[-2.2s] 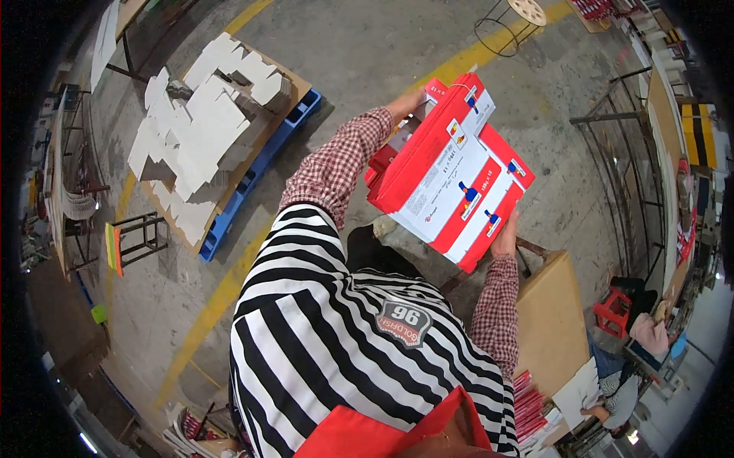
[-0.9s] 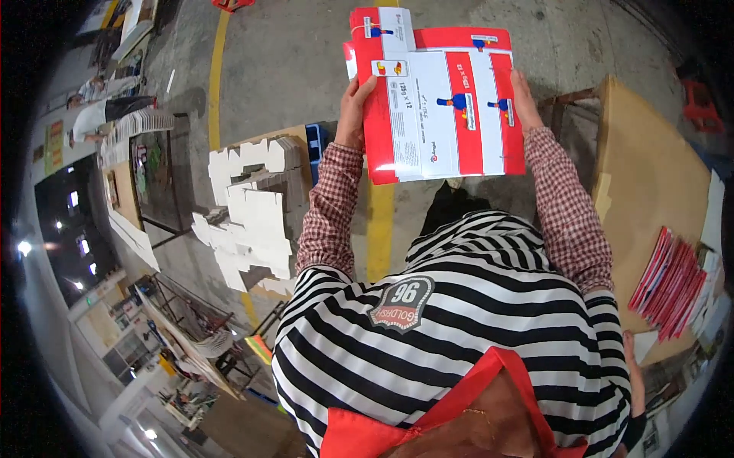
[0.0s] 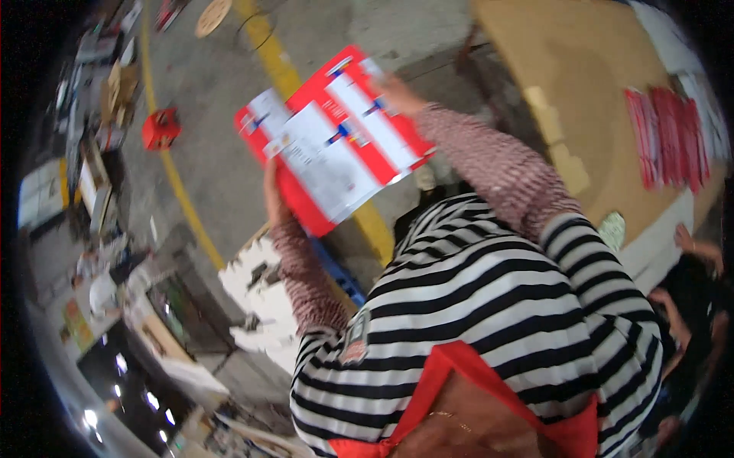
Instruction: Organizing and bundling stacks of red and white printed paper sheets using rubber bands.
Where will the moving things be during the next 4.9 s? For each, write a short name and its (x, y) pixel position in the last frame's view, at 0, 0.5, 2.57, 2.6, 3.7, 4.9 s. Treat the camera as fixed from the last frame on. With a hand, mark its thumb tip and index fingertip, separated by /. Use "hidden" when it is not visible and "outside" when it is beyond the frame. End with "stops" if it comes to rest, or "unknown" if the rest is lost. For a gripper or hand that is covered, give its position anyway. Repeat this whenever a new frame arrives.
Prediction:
bundle of red and white printed sheets: (333, 143) (331, 120) stops
bundle of red and white printed sheets: hidden hidden (585, 133) (586, 133) (621, 113) (642, 135)
left hand: (273, 161)/(288, 150) (166, 150)/(155, 156) (568, 103)/(559, 100) (569, 103)/(560, 100) (619, 125)/(612, 72) (613, 148)/(616, 113)
right hand: (365, 84)/(380, 74) (499, 92)/(511, 71) (656, 139)/(665, 125) (657, 140)/(665, 126) (643, 164)/(647, 153) (654, 169)/(663, 154)

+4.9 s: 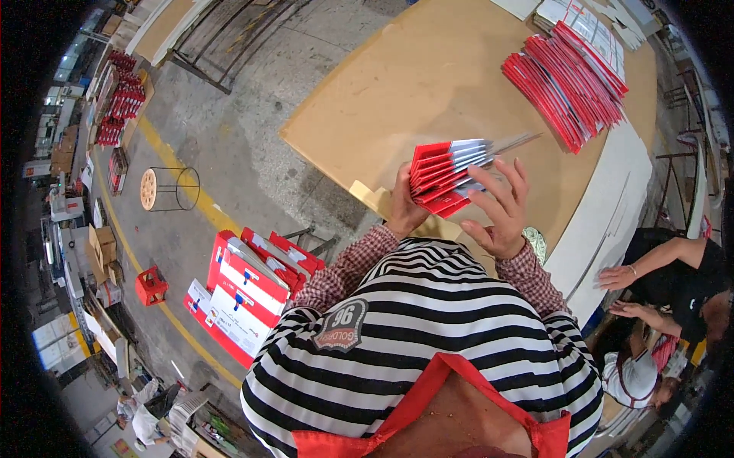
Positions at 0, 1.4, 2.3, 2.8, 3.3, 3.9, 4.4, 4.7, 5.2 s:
bundle of red and white printed sheets: (456, 172) (448, 162) (442, 167) (440, 165) (436, 164) (438, 154) (435, 159) (442, 156) (444, 166)
left hand: (450, 196)/(427, 163) (444, 193)/(426, 156) (393, 151)/(392, 147) (394, 148)/(394, 145) (390, 148)/(392, 146) (392, 126)/(394, 124) (398, 172)/(388, 145) (404, 167)/(389, 139) (419, 186)/(408, 158)
right hand: (460, 221)/(472, 189) (533, 152)/(512, 119) (570, 107)/(568, 107) (560, 108)/(567, 103) (579, 97)/(579, 93) (398, 177)/(405, 154) (521, 246)/(527, 245) (520, 248)/(525, 251) (519, 247)/(520, 250)

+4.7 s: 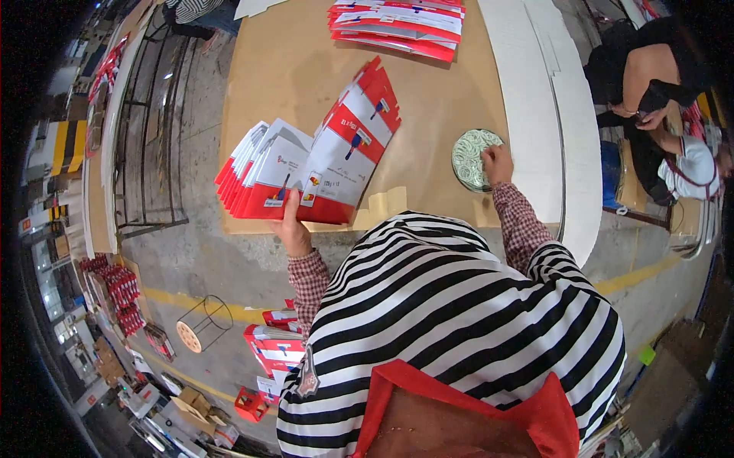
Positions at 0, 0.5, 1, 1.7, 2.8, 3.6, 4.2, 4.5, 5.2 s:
bundle of red and white printed sheets: (321, 155) (329, 160) (339, 166) (361, 182) (333, 204) (321, 181) (326, 189) (359, 186) (357, 203)
pale rubber band: hidden (471, 151) (397, 105) (375, 126) (334, 162) (288, 189) hidden hidden hidden
left hand: (298, 193)/(272, 182) (326, 193)/(300, 180) (346, 199)/(311, 184) (367, 206)/(336, 189) (308, 137)/(327, 167) (338, 201)/(320, 219) (373, 241)/(321, 219) (347, 219)/(345, 228) (367, 228)/(365, 235)
right hand: (482, 154)/(488, 152) (470, 159)/(474, 160) (461, 76)/(395, 83) (383, 142)/(340, 108) (367, 178)/(347, 172) (341, 149)/(332, 144) (271, 148)/(270, 138) (297, 135)/(304, 127) (296, 188)/(289, 178)

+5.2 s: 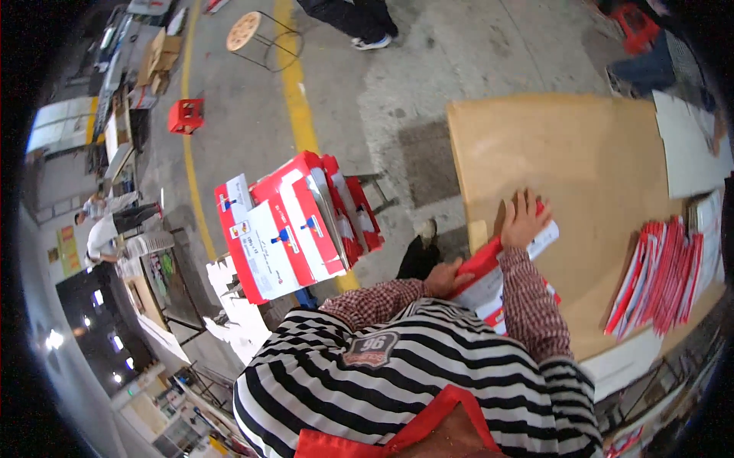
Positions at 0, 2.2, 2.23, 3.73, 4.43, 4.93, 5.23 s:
bundle of red and white printed sheets: (500, 273) (497, 334) (493, 338) (273, 214) (276, 216) (283, 210) (271, 222)
left hand: (471, 277)/(459, 267) (571, 344)/(580, 331) (574, 353)/(584, 344) (238, 244)/(240, 238) (231, 243)/(243, 241) (233, 241)/(235, 237) (205, 244)/(198, 240)
right hand: (512, 204)/(521, 191) (566, 343)/(602, 330) (567, 340)/(601, 326) (309, 223)/(332, 216) (310, 216)/(330, 208) (313, 216)/(338, 202) (300, 235)/(331, 208)

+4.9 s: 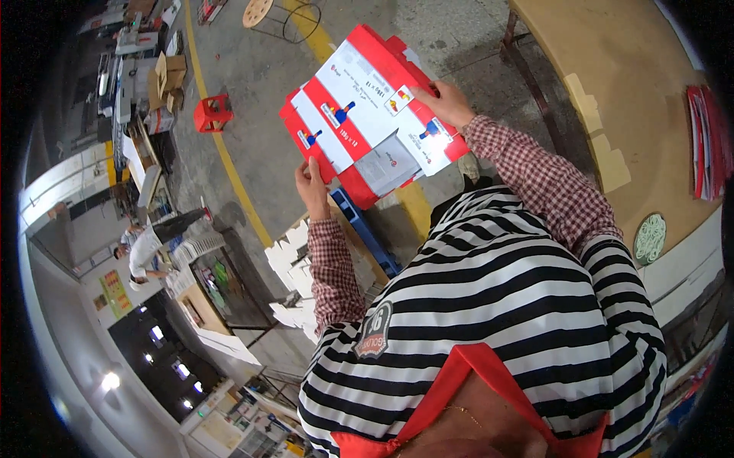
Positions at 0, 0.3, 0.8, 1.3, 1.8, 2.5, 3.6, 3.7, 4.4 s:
stack of red and white printed sheets: hidden hidden hidden (706, 145) (692, 143) (621, 125) (651, 133) (650, 134) (674, 126)
left hand: (311, 158)/(309, 161) (275, 170)/(263, 174) (518, 82)/(510, 53) (621, 161)/(631, 145) (627, 154)/(623, 147) (588, 91)/(579, 80) (625, 91)/(617, 83) (623, 94)/(615, 86) (656, 114)/(650, 80)
right hand: (411, 93)/(426, 89) (402, 111)/(424, 89) (555, 111)/(569, 89) (679, 152)/(705, 153) (680, 164)/(693, 150) (669, 126)/(686, 120) (616, 125)/(630, 112) (613, 125)/(629, 112) (687, 383)/(684, 380)

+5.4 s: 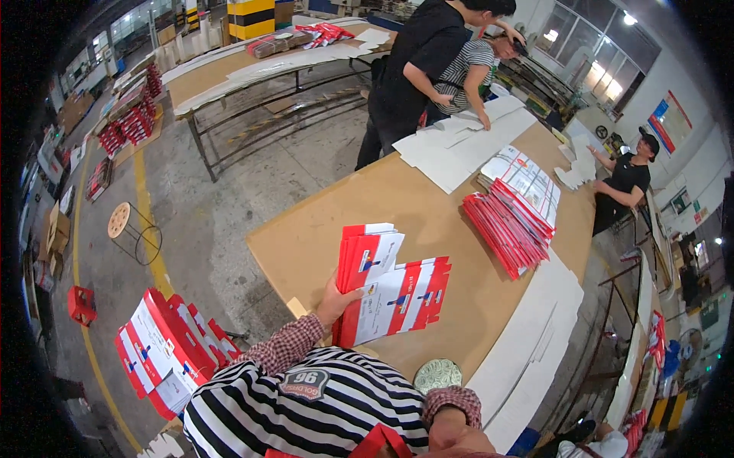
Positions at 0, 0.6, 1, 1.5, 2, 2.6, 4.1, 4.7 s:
left hand: (364, 294)/(357, 266) (362, 295)/(355, 268) (362, 294)/(355, 268) (360, 295)/(354, 270) (355, 287)/(353, 262) (367, 298)/(368, 258) (376, 314)/(368, 296) (373, 310)/(367, 294)
right hand: outside outside outside outside (486, 301)/(511, 287) (457, 319)/(460, 311) (383, 319)/(394, 299) (377, 302)/(389, 289)

